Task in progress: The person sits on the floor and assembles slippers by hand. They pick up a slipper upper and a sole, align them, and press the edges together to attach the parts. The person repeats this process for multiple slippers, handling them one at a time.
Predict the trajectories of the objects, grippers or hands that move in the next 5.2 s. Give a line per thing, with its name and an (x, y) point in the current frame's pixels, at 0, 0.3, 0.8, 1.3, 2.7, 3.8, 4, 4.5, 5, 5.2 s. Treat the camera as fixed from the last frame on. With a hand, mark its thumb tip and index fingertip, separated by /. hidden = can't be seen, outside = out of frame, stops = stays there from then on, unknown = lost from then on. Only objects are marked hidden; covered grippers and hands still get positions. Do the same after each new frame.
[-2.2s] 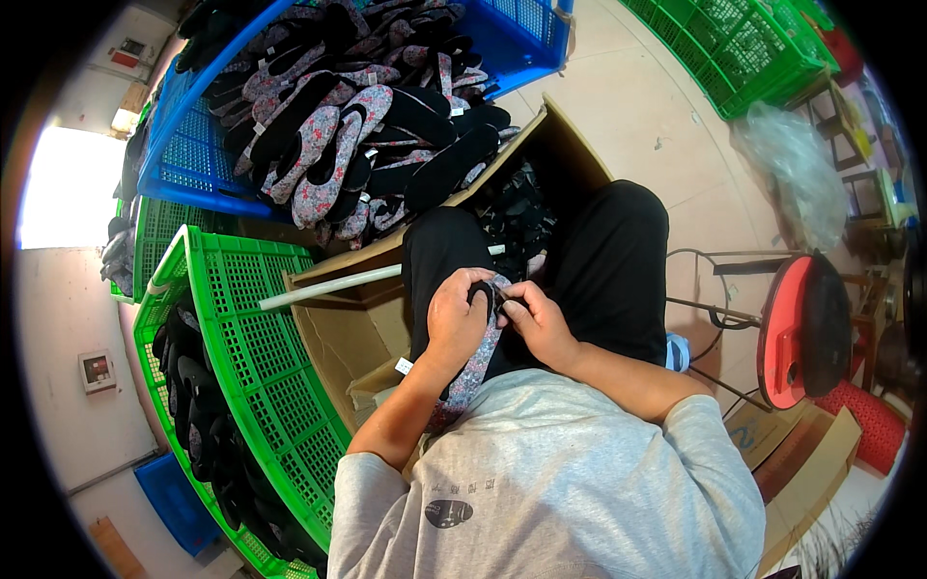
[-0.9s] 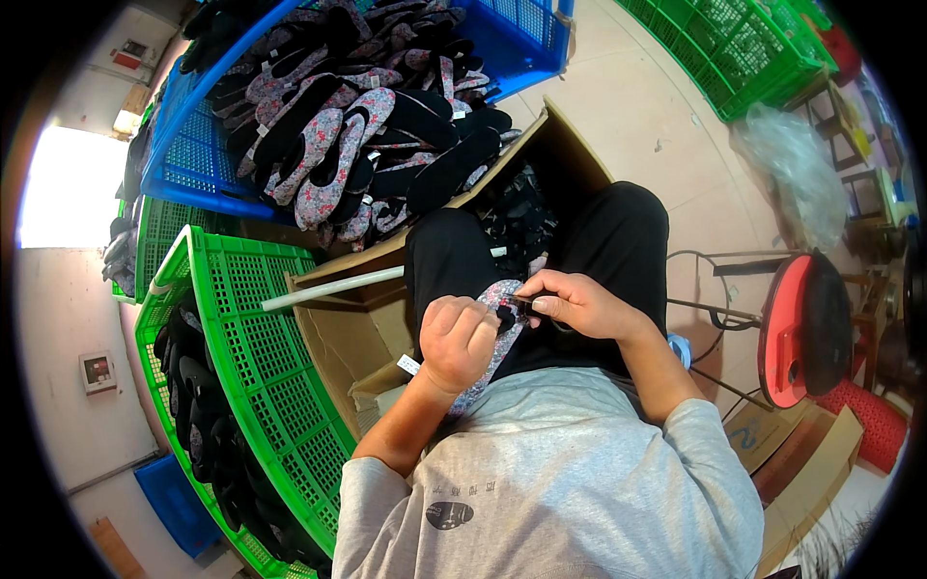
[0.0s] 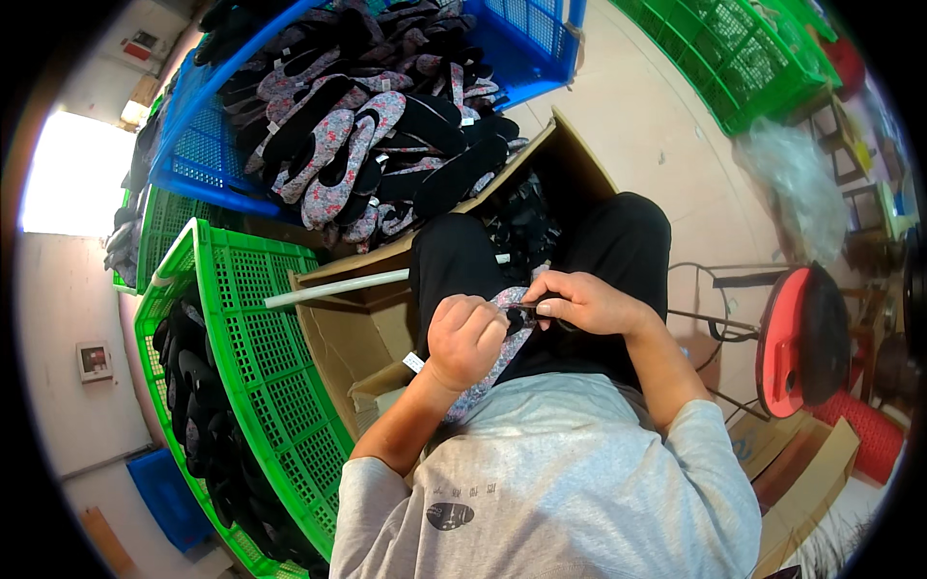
floral slipper with black sole: (492, 362) (472, 348) (469, 392) (493, 344) (501, 352) (476, 328) stops
small black scissors: (527, 305) (522, 265) (527, 225) (533, 225) (492, 283) (520, 298) (518, 308) stops
left hand: (502, 323)/(501, 320) (487, 282)/(480, 269) (507, 268)/(514, 256) (492, 256)/(493, 224) (473, 325)/(509, 313) (441, 255)/(445, 251) (443, 259)/(441, 263) (434, 287)/(421, 269) (443, 288)/(436, 274) (448, 297)/(439, 283)
right hand: (538, 307)/(528, 302) (514, 299)/(510, 251) (512, 255)/(519, 201) (522, 247)/(522, 205) (480, 301)/(473, 289) (497, 319)/(506, 310) (501, 315)/(513, 314) stops

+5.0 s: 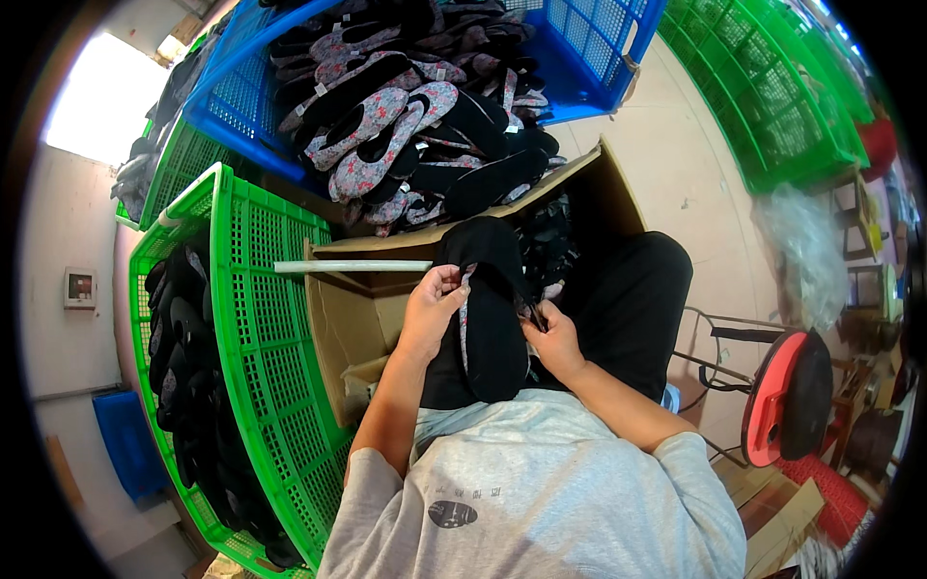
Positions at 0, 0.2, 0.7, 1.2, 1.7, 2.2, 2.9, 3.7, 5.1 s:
floral slipper with black sole: (492, 330) (494, 336) (495, 345) (487, 318) (487, 360) stops
small black scissors: (537, 316) (536, 319) (541, 326) (548, 324) (549, 318) (545, 319) (505, 313) (481, 314) (516, 316)
left hand: (468, 288)/(463, 273) (473, 298)/(466, 282) (471, 306)/(461, 303) (470, 315)/(468, 283) (497, 339)/(516, 308) (455, 329)/(460, 311) (451, 286)/(450, 285) (466, 284)/(467, 282) (488, 266)/(487, 265)
right hand: (522, 324)/(530, 323) (518, 328)/(528, 327) (519, 332)/(525, 331) (547, 319)/(545, 318) (538, 321)/(539, 319) (528, 328)/(530, 326) (507, 318)/(507, 309) (489, 319)/(496, 309) (498, 337)/(506, 318)

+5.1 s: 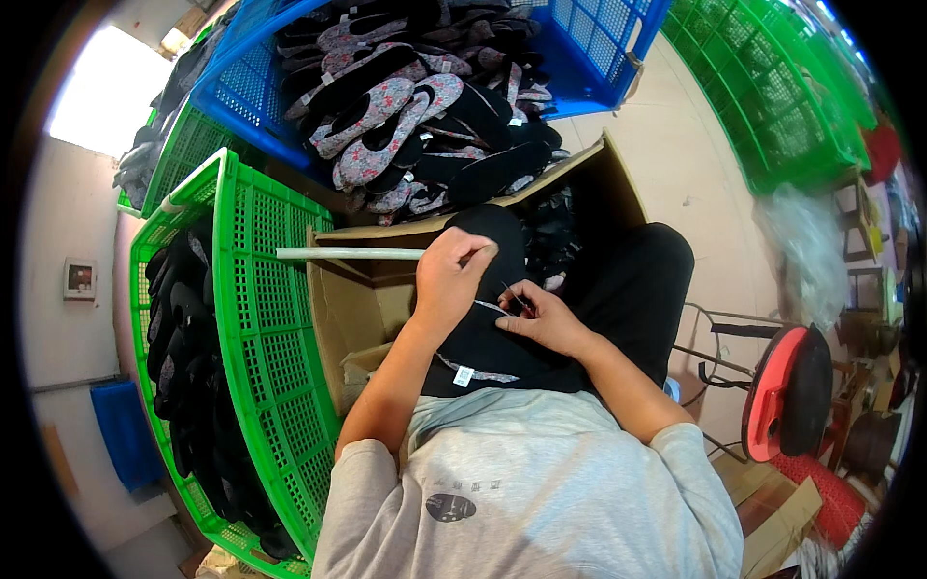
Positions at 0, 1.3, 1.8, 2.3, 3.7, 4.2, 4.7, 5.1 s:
floral slipper with black sole: (485, 343) (506, 352) (559, 212) (572, 250) (496, 273) (486, 272) (486, 276) (490, 267)
small black scissors: (519, 303) (551, 305) (645, 210) (637, 260) (512, 246) (506, 224) (509, 233) (517, 234)
left hand: (492, 250)/(490, 249) (495, 328)/(514, 328) (541, 219)/(533, 224) (554, 249)/(558, 248) (481, 266)/(471, 271) (468, 280)/(469, 281) (492, 295)/(478, 291) (496, 290)/(483, 284)
right hand: (499, 323)/(508, 304) (535, 329)/(531, 303) (623, 232)/(606, 187) (593, 264)/(603, 235) (492, 264)/(498, 259) (480, 242)/(486, 240) (485, 246)/(493, 245) (490, 243)/(497, 242)

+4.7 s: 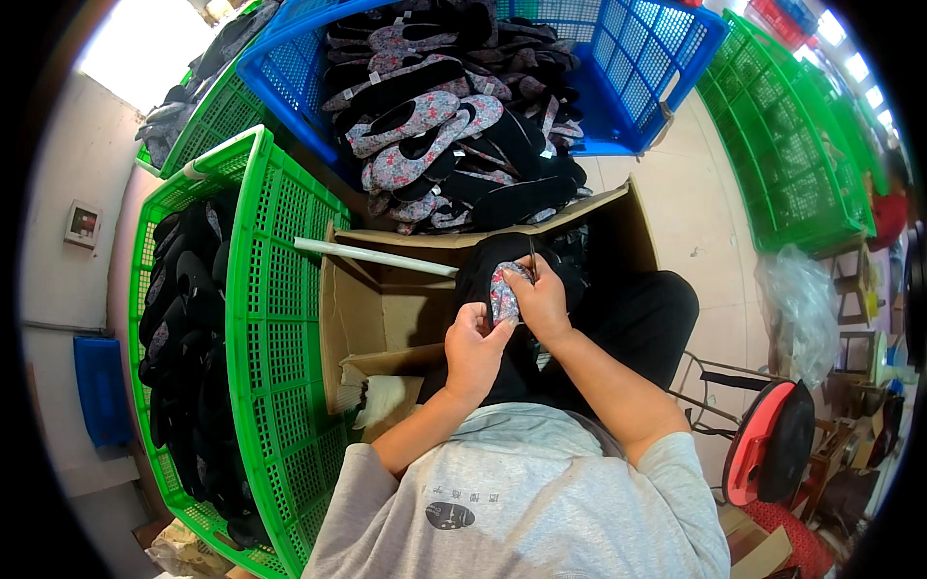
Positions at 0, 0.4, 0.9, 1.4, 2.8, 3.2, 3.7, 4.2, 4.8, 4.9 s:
floral slipper with black sole: (505, 300) (511, 292) (498, 299) (502, 294) (522, 293) (527, 294) stops
small black scissors: (533, 262) (540, 264) (536, 288) (558, 277) (572, 311) (571, 306) (607, 290) (562, 298) (580, 289) (605, 279)
left hand: (509, 319)/(496, 313) (514, 315)/(504, 307) (471, 295)/(477, 287) (508, 308)/(505, 287) (519, 310)/(523, 281) (526, 315)/(532, 283) stops
right hand: (509, 271)/(516, 271) (514, 269)/(520, 269) (514, 293)/(520, 282) (535, 290)/(540, 272) (551, 314)/(561, 291) (548, 295)/(548, 299) (588, 286)/(582, 287) (561, 308)/(563, 299) (584, 291)/(578, 289) (607, 283)/(600, 279)

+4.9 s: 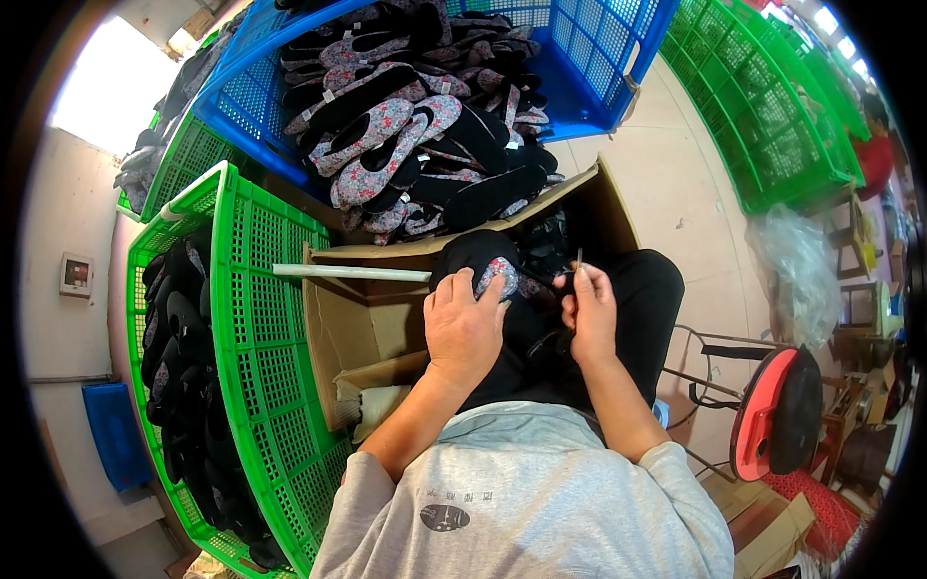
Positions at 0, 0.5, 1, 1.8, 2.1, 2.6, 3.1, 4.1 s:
floral slipper with black sole: (501, 291) (495, 295) (492, 294) (479, 290) (469, 292) (469, 293) (479, 307) (467, 324)
small black scissors: (578, 266) (561, 275) (529, 284) (530, 295) (507, 307) (498, 299) (517, 310) (543, 309)
left hand: (501, 310)/(501, 278) (495, 315)/(494, 284) (496, 317)/(495, 288) (470, 298)/(466, 277) (436, 263)/(430, 262) (435, 264)/(433, 261) (441, 285)/(444, 282) (420, 276)/(400, 251)
right hand: (579, 270)/(573, 267) (543, 275)/(542, 267) (508, 286)/(514, 278) (530, 312)/(524, 287) (510, 319)/(503, 294) (501, 314)/(498, 293) (504, 314)/(506, 303) (519, 318)/(519, 314)

